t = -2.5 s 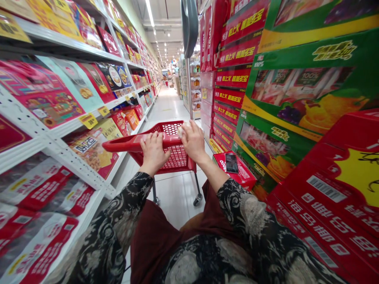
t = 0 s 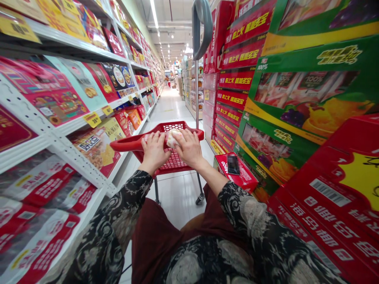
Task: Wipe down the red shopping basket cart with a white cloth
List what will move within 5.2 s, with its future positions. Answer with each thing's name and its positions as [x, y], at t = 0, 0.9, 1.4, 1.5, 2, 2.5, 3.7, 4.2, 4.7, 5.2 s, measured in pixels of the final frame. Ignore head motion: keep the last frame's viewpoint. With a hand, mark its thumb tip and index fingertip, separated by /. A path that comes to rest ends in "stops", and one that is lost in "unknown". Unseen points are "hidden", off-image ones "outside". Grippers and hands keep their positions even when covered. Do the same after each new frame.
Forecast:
white cloth: [172, 139] [177, 134] [180, 136] [171, 135] [146, 136] [165, 133] [154, 135] [165, 135] [167, 134] [147, 136]
left hand: [170, 149]/[166, 134] [177, 141]/[179, 131] [176, 143]/[178, 135] [171, 142]/[171, 134] [146, 138]/[144, 138] [169, 135]/[166, 132] [158, 135]/[158, 134] [167, 137]/[168, 133] [168, 139]/[169, 133] [148, 136]/[149, 135]
right hand: [176, 144]/[173, 133] [178, 137]/[176, 121] [184, 134]/[184, 122] [184, 134]/[184, 122] [183, 137]/[183, 125] [182, 138]/[181, 127] [181, 141]/[179, 130] [186, 140]/[183, 130] stops

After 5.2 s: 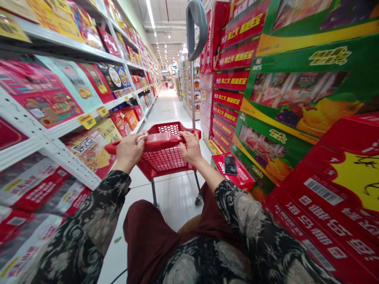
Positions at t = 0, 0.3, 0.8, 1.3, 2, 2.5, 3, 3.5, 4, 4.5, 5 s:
white cloth: [142, 137] [164, 135] [137, 140] [128, 140] [146, 135] [160, 134] [173, 132] [146, 136] [142, 140] [155, 141] [160, 140]
left hand: [143, 137]/[144, 136] [162, 140]/[164, 134] [139, 141]/[141, 140] [131, 140]/[132, 140] [151, 136]/[152, 133] [160, 139]/[162, 132] [171, 138]/[175, 131] [149, 138]/[149, 136] [145, 141]/[145, 139] [156, 144]/[157, 139] [163, 143]/[163, 141]
right hand: [181, 143]/[177, 133] [182, 141]/[178, 134] [178, 142]/[175, 133] [179, 141]/[176, 133] [182, 142]/[178, 133] [185, 143]/[179, 133] [185, 143]/[179, 132] [183, 139]/[180, 129] [182, 138]/[182, 127] [183, 139]/[183, 126] [180, 140]/[178, 129]

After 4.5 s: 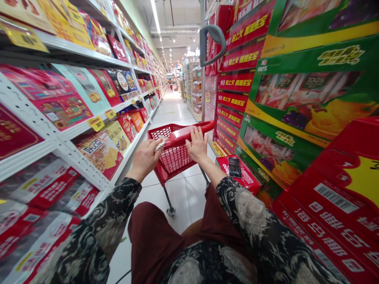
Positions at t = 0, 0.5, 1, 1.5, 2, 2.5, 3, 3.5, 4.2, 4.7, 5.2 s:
red shopping basket cart: [175, 154] [174, 155] [171, 155] [171, 156] [170, 157] [168, 159] [168, 157] [165, 159] [167, 156] [160, 157] [153, 161]
white cloth: [160, 144] [165, 143] [165, 142] [173, 141] [179, 142] [188, 142] [185, 143] [180, 147] [180, 143] [173, 145] [168, 146]
left hand: [161, 146]/[161, 142] [168, 146]/[167, 143] [165, 145]/[168, 142] [171, 141]/[175, 143] [178, 144]/[181, 143] [187, 143]/[190, 143] [184, 142]/[187, 143] [180, 147]/[182, 145] [179, 143]/[181, 145] [174, 145]/[176, 143] [168, 147]/[170, 145]
right hand: [186, 141]/[187, 129] [183, 142]/[182, 132] [187, 142]/[186, 132] [187, 143]/[183, 134] [195, 142]/[192, 132] [199, 141]/[193, 137] [198, 140]/[192, 137] [202, 145]/[196, 141] [201, 141]/[196, 138] [201, 140]/[196, 133] [199, 139]/[195, 133]

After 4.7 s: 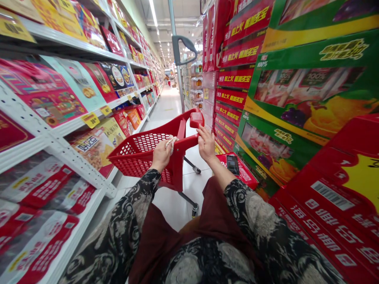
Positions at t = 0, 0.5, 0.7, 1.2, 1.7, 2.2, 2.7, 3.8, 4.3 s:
red shopping basket cart: [158, 155] [150, 158] [149, 159] [153, 156] [158, 156] stops
white cloth: [171, 142] [165, 143] [170, 142] [167, 144] [168, 145] [166, 145] [182, 137] [183, 152] [181, 143]
left hand: [172, 142]/[174, 141] [166, 145]/[168, 142] [170, 144]/[173, 141] [167, 146]/[168, 143] [169, 146]/[170, 144] [166, 145]/[168, 144] [172, 135]/[178, 133] [171, 162]/[166, 145] [171, 165]/[166, 145]
right hand: [199, 138]/[194, 130] [198, 137]/[193, 130] [198, 137]/[193, 130] [201, 137]/[197, 128] [207, 135]/[206, 126] [201, 144]/[202, 131] [184, 142]/[184, 128] [185, 162]/[179, 158] [184, 153]/[177, 148]

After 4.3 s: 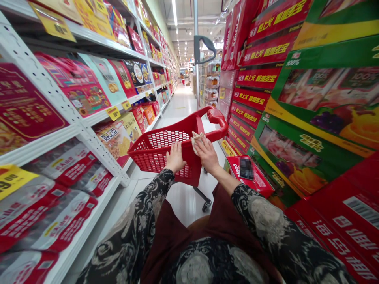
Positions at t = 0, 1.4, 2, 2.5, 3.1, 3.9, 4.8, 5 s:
white cloth: [197, 141] [198, 138] [202, 137] [193, 160] [191, 163] [192, 144] [220, 106] [202, 133]
right hand: [199, 151]/[192, 146] [199, 148]/[193, 142] [204, 148]/[197, 142] [196, 165]/[190, 161] [191, 168]/[186, 165] [196, 153]/[190, 147] [215, 121]/[210, 112] [204, 136]/[199, 130]

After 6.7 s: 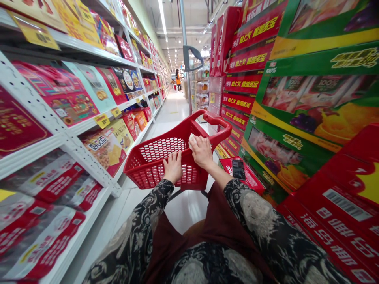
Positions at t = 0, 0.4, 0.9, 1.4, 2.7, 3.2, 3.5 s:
white cloth: [193, 142] [202, 134] [197, 138] [193, 143] [185, 154] [180, 151] [161, 137]
left hand: [178, 166]/[180, 151] [174, 167]/[177, 151] [175, 168]/[176, 151] [174, 167]/[177, 151] [191, 154]/[186, 148] [185, 152]/[182, 148] [164, 145]/[156, 134]
right hand: [194, 149]/[190, 140] [205, 140]/[200, 134] [197, 145]/[194, 138] [195, 145]/[190, 144] [190, 146]/[187, 145] [185, 149]/[184, 147] [194, 141]/[191, 135]

